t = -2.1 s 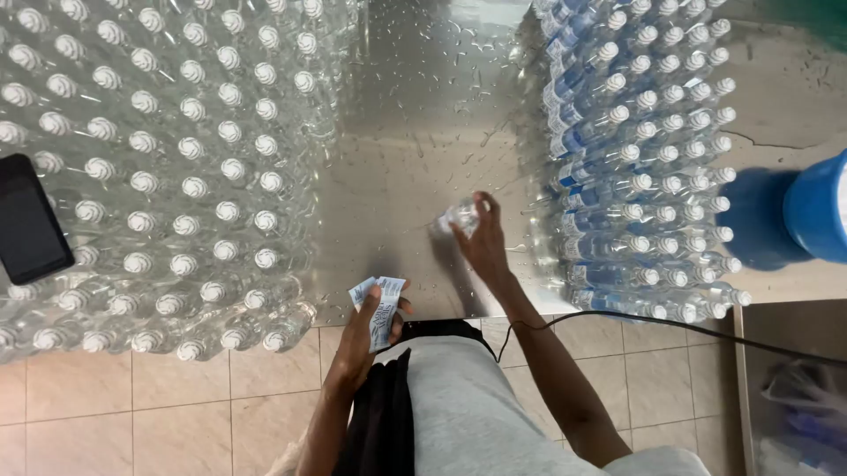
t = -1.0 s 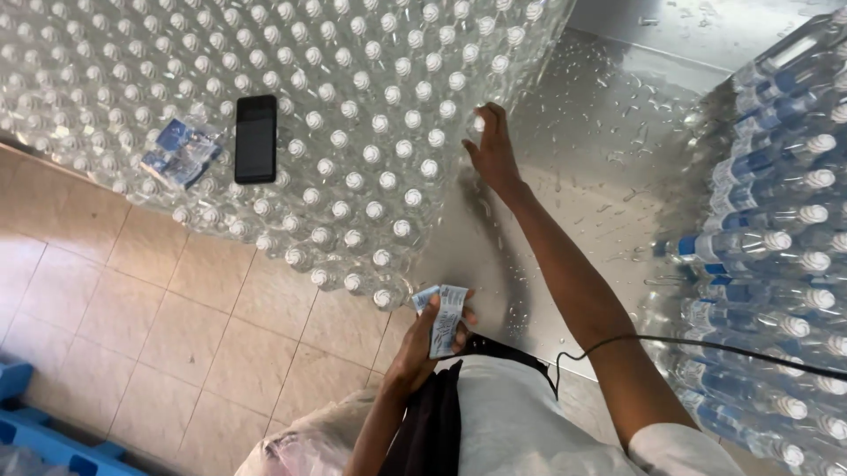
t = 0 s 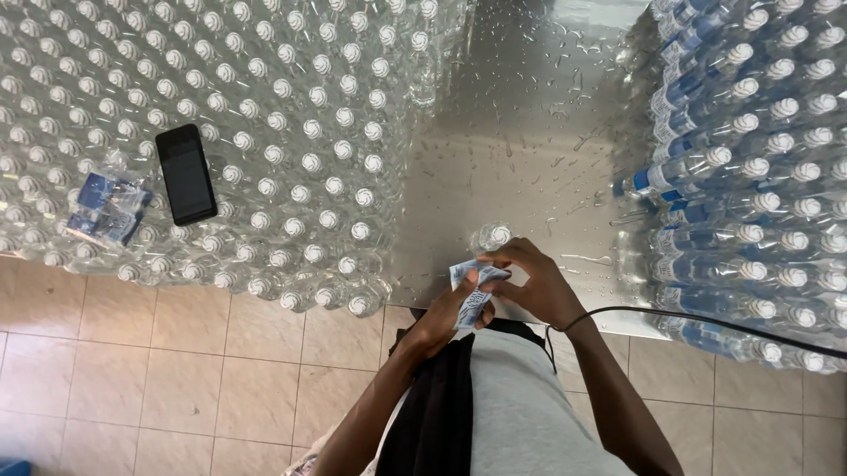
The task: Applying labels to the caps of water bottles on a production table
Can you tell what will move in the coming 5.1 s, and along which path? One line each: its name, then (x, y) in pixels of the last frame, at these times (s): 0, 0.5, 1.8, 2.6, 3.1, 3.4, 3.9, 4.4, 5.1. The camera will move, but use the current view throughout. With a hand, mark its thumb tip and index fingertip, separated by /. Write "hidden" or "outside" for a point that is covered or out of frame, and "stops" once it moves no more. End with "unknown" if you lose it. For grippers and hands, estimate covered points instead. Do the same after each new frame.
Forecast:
stack of blue and white labels: (474, 291) (454, 289) (441, 290) (432, 294) (434, 293) (440, 290) (450, 288) (441, 293) (434, 296)
clear water bottle with white cap: (494, 239) (494, 239) (494, 240) (500, 239) (502, 241) (499, 239) (597, 212) hidden hidden
blue and white label sleeve: (490, 276) (502, 264) (498, 238) (487, 243) (489, 245) (487, 243) (581, 213) hidden hidden
left hand: (469, 270)/(500, 289) (453, 259)/(490, 285) (435, 268)/(466, 270) (425, 275)/(456, 273) (428, 273)/(458, 271) (432, 271)/(463, 272) (445, 268)/(474, 270) (436, 275)/(464, 276) (419, 275)/(460, 270)
right hand: (482, 290)/(482, 256) (511, 248)/(508, 235) (488, 256)/(516, 214) (473, 260)/(500, 234) (480, 255)/(510, 234) (483, 265)/(526, 219) (579, 212)/(621, 188) (519, 139)/(533, 108) (446, 162)/(447, 135)

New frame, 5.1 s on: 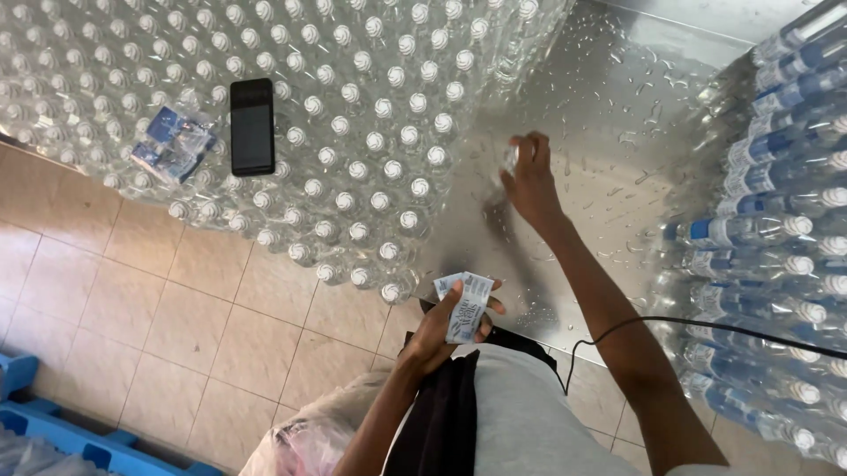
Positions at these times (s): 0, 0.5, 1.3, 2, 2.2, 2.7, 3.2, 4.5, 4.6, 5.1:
stack of blue and white labels: (466, 304) (501, 306) (486, 291) (478, 291) (476, 291) (465, 295) (438, 298) (482, 326) (474, 329) (414, 375)
clear water bottle with white cap: (511, 160) (532, 255) (534, 256) (534, 256) (535, 255) (531, 255) (530, 253) hidden hidden hidden
blue and white label sleeve: hidden hidden (542, 270) (540, 254) (539, 253) (524, 255) (515, 253) hidden hidden hidden
left hand: (456, 280)/(497, 284) (503, 280)/(536, 315) (489, 261)/(522, 288) (480, 269)/(505, 278) (478, 270)/(503, 278) (464, 271)/(493, 281) (433, 276)/(465, 285) (486, 308)/(509, 315) (476, 311)/(500, 315) (404, 356)/(431, 343)
right hand: (503, 171)/(512, 145) (555, 274)/(543, 252) (555, 261)/(556, 250) (530, 269)/(553, 244) (521, 274)/(551, 238) (499, 266)/(539, 226) (498, 260)/(532, 236) (654, 255)/(696, 237) (590, 223)/(613, 198) (511, 45)/(497, 0)

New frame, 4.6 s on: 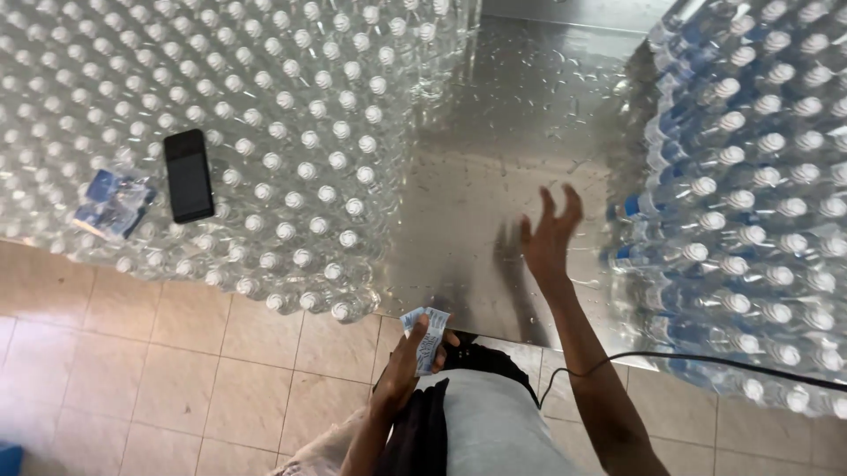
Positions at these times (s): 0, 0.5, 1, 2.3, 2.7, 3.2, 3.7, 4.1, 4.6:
stack of blue and white labels: (426, 335) (380, 393) (422, 318) (401, 323) (402, 309) stops
clear water bottle with white cap: hidden (417, 55) (462, 229) (460, 270) stops
blue and white label sleeve: hidden hidden hidden (434, 313) (473, 284) (468, 268) (466, 253) (484, 258) (477, 267)
left hand: (424, 316)/(452, 318) (366, 374)/(396, 357) (415, 298)/(454, 300) (415, 303)/(440, 319) (401, 284)/(431, 317) (407, 287)/(437, 296) (401, 283)/(435, 311) (398, 284)/(432, 313) (405, 281)/(435, 313)
right hand: (524, 216)/(542, 189) (429, 65)/(404, 28) (457, 232)/(451, 202) (453, 300)/(464, 286) (485, 271)/(489, 262) (488, 254)/(486, 248) (487, 244)/(488, 237) (507, 267)/(506, 260) (499, 274)/(494, 271)

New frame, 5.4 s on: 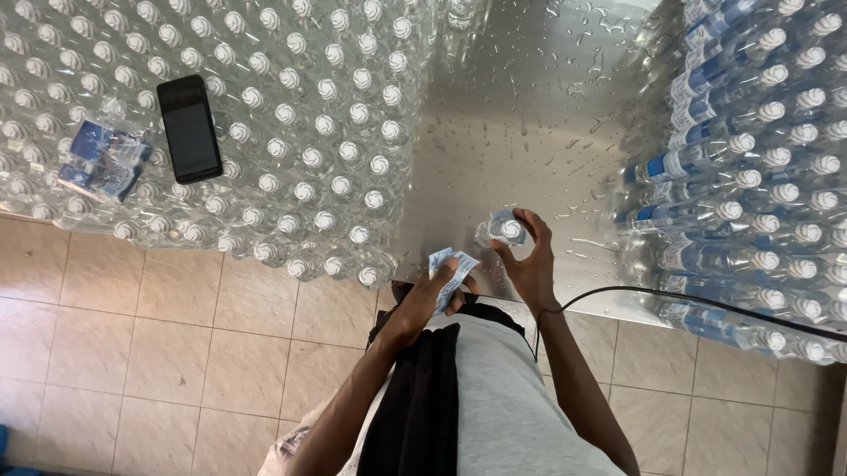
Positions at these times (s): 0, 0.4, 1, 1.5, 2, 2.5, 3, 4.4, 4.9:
stack of blue and white labels: (451, 275) (439, 277) (430, 278) (454, 275) (450, 278) (382, 300) (400, 285) (451, 279) (443, 275)
clear water bottle with white cap: (502, 233) (500, 234) (504, 233) (564, 241) hidden hidden hidden hidden hidden
clear water bottle with white cap: (380, 169) (380, 169) (380, 169) (380, 169) (380, 169) (381, 160) (427, 184) (482, 221) (482, 221)
blue and white label sleeve: (507, 227) (495, 234) (490, 235) (549, 238) hidden hidden hidden hidden hidden
blue and white label sleeve: hidden hidden hidden hidden hidden hidden hidden (476, 261) (485, 225)
left hand: (454, 250)/(480, 285) (441, 253)/(468, 286) (433, 254)/(460, 286) (458, 257)/(480, 267) (452, 258)/(473, 269) (373, 282)/(406, 293) (391, 256)/(434, 280) (451, 243)/(484, 282) (436, 252)/(470, 260)
right hand: (490, 244)/(528, 216) (484, 250)/(526, 211) (478, 245)/(511, 220) (542, 242)/(573, 233) (572, 245)/(578, 238) (408, 183)/(383, 154) (418, 200)/(435, 165) (492, 246)/(492, 223) (502, 216)/(490, 203)

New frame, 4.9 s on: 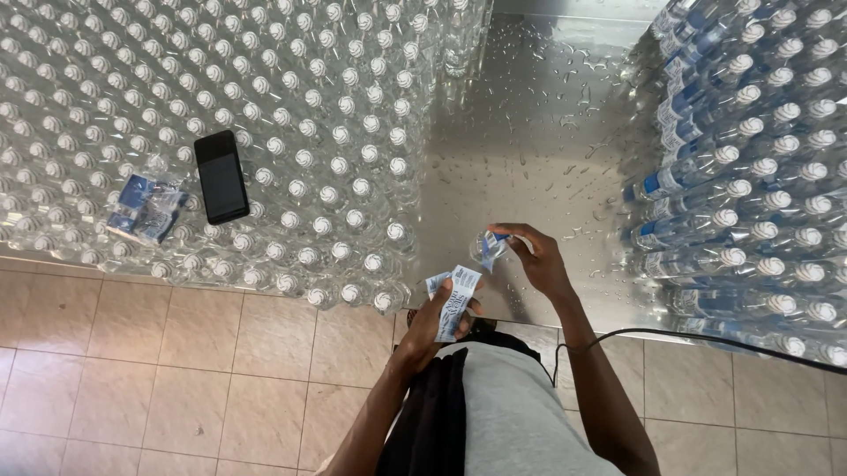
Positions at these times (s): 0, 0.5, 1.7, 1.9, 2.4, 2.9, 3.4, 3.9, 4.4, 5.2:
stack of blue and white labels: (454, 300) (456, 298) (446, 296) (451, 295) (452, 300) (445, 309) (447, 297) (480, 293) (471, 299) (461, 289)
clear water bottle with white cap: (488, 246) (494, 241) (504, 249) (562, 269) hidden hidden hidden hidden hidden hidden
clear water bottle with white cap: (396, 235) (396, 235) (396, 235) (396, 235) (396, 235) (399, 236) (473, 250) (494, 244) stops
blue and white label sleeve: (491, 249) (489, 238) (496, 252) (546, 268) hidden hidden hidden hidden hidden hidden
blue and white label sleeve: hidden hidden hidden hidden hidden hidden hidden (499, 274) (494, 284) (497, 241)
left hand: (446, 277)/(479, 285) (446, 277)/(480, 285) (435, 273)/(472, 290) (442, 275)/(475, 285) (446, 281)/(478, 289) (438, 279)/(465, 313) (436, 269)/(471, 294) (485, 268)/(508, 293) (474, 261)/(504, 298) (451, 259)/(487, 293)
right hand: (507, 239)/(494, 228) (482, 253)/(498, 223) (484, 264)/(515, 240) (530, 275)/(559, 269) (648, 308)/(698, 311) (408, 279)/(418, 224) (454, 276)/(477, 235) (496, 286)/(504, 251) (513, 271)/(516, 255) (507, 258)/(511, 234)

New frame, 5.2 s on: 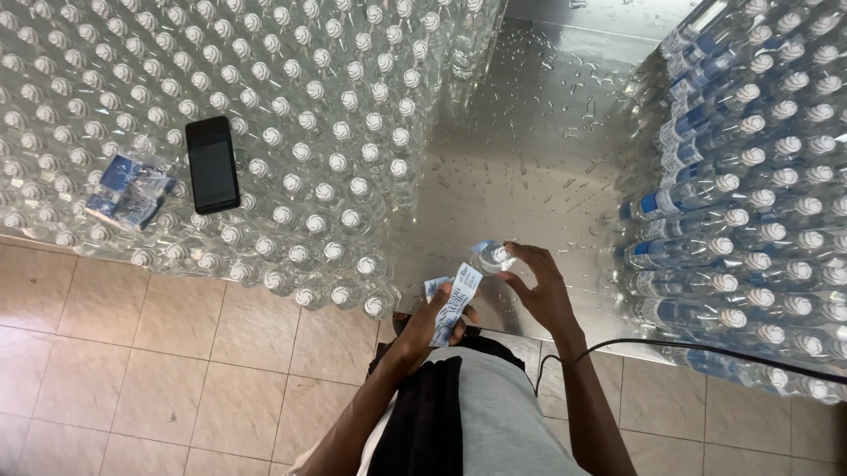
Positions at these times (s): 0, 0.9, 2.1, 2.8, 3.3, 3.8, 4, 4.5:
stack of blue and white labels: (453, 303) (437, 305) (480, 302) (466, 310) (441, 340) (438, 316) (449, 301) (463, 296)
clear water bottle with white cap: (491, 258) (498, 259) (596, 309) hidden hidden hidden hidden hidden
clear water bottle with white cap: (379, 300) (379, 300) (379, 300) (379, 300) (387, 304) (478, 264) (491, 251) (483, 249)
blue and white label sleeve: (492, 255) (491, 262) (580, 304) hidden hidden hidden hidden hidden
left hand: (445, 272)/(479, 309) (425, 285)/(458, 302) (482, 281)/(506, 299) (459, 290)/(487, 314) (452, 325)/(448, 379) (429, 287)/(462, 316) (445, 273)/(474, 304) (466, 279)/(488, 294)
right hand: (501, 274)/(507, 249) (485, 277)/(505, 251) (570, 310)/(617, 303) (562, 315)/(586, 310) (438, 354)/(451, 320) (458, 273)/(496, 246) (481, 271)/(510, 237) (481, 285)/(484, 264)

